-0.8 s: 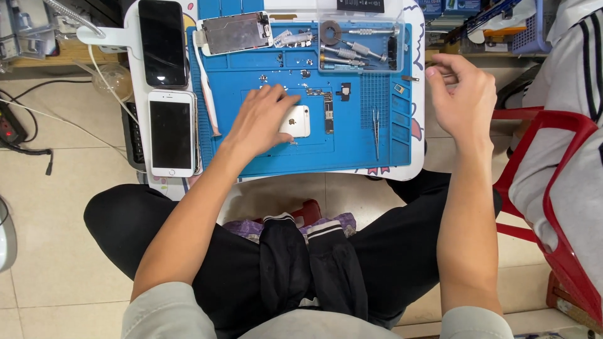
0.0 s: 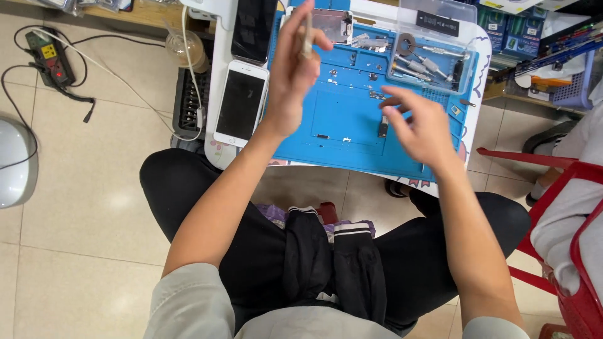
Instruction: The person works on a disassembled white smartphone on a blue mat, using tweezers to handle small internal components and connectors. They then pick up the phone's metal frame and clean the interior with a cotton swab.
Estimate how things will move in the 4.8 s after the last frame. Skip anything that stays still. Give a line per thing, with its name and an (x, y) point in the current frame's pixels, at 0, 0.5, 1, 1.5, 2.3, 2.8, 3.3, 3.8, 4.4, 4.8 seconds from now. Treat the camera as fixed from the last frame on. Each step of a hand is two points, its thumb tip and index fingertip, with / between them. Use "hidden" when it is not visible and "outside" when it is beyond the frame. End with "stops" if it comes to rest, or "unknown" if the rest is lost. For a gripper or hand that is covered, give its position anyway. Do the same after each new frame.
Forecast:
gold metal phone frame: (307, 36) (279, 76) (291, 73) (292, 72) (305, 73) (300, 74) (301, 78) (313, 86) (332, 103) (340, 125)
white and peach toothbrush: hidden hidden hidden (386, 121) (357, 152) (353, 152) (360, 150) (357, 150) (370, 132) (376, 139)
left hand: (311, 64)/(323, 23) (232, 39)/(298, 18) (249, 38)/(322, 38) (250, 46)/(319, 48) (262, 46)/(326, 53) (257, 50)/(321, 55) (260, 52)/(321, 55) (277, 55)/(335, 63) (305, 66)/(344, 51) (335, 81)/(373, 90)
right hand: (385, 108)/(380, 90) (297, 121)/(298, 118) (317, 123)/(312, 117) (397, 140)/(387, 132) (362, 160)/(355, 150) (361, 159)/(356, 146) (365, 157)/(361, 144) (360, 159)/(356, 147) (370, 145)/(364, 136) (386, 142)/(380, 130)

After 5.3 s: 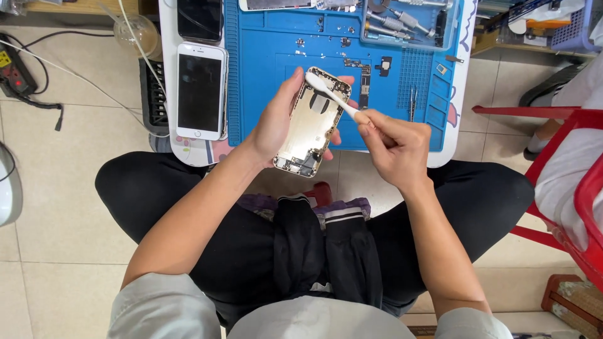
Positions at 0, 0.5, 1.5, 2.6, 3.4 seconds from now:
gold metal phone frame: (312, 122) (310, 121) (299, 109) (295, 104) (298, 103)
white and peach toothbrush: (357, 115) (367, 113) (368, 110) (364, 124) (392, 108)
left hand: (300, 69)/(352, 79) (303, 71)/(349, 77) (284, 61)/(335, 58) (276, 58)/(325, 49) (282, 61)/(326, 49)
right hand: (365, 120)/(357, 119) (370, 127)/(364, 118) (373, 121)/(367, 123) (370, 128)/(362, 121) (394, 119)/(385, 120)

